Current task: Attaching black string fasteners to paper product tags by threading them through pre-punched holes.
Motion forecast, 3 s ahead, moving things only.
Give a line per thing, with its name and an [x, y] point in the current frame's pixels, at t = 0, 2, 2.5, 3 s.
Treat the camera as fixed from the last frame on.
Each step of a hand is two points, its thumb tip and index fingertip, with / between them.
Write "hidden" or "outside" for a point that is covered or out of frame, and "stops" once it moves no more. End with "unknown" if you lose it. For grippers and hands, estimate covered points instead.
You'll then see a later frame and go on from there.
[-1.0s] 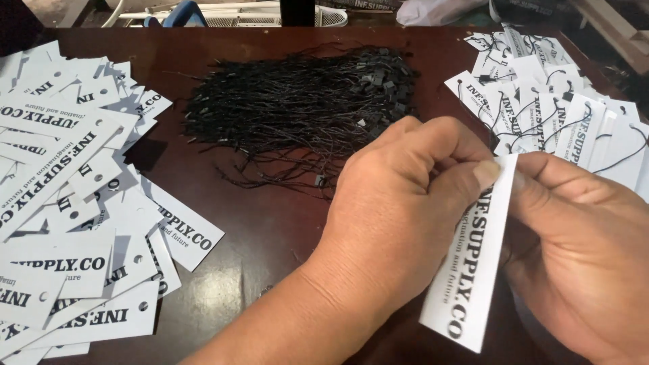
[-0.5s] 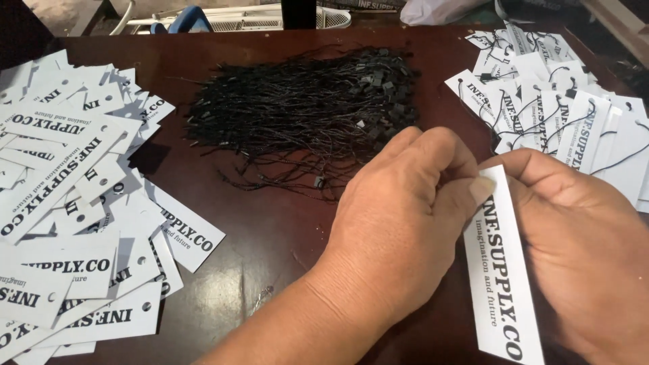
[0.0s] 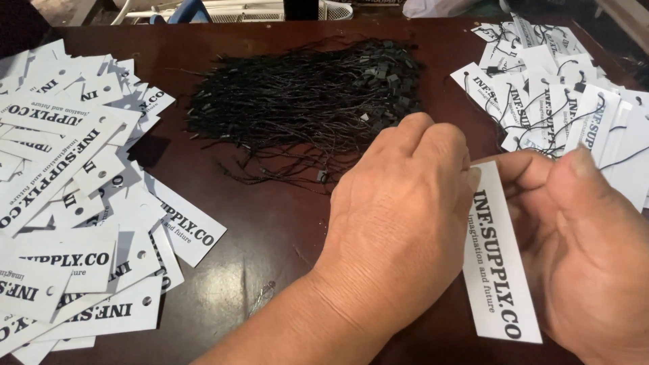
white printed paper tag: [496, 251] [646, 156] [610, 158] hidden
black string fastener: [301, 175] [301, 175] [301, 175] [332, 193]
left hand: [469, 180]/[444, 181] [476, 229]/[463, 231] [473, 183]/[457, 200] [281, 111]/[280, 130]
right hand: [576, 155]/[473, 176] [642, 147]/[639, 125] unknown

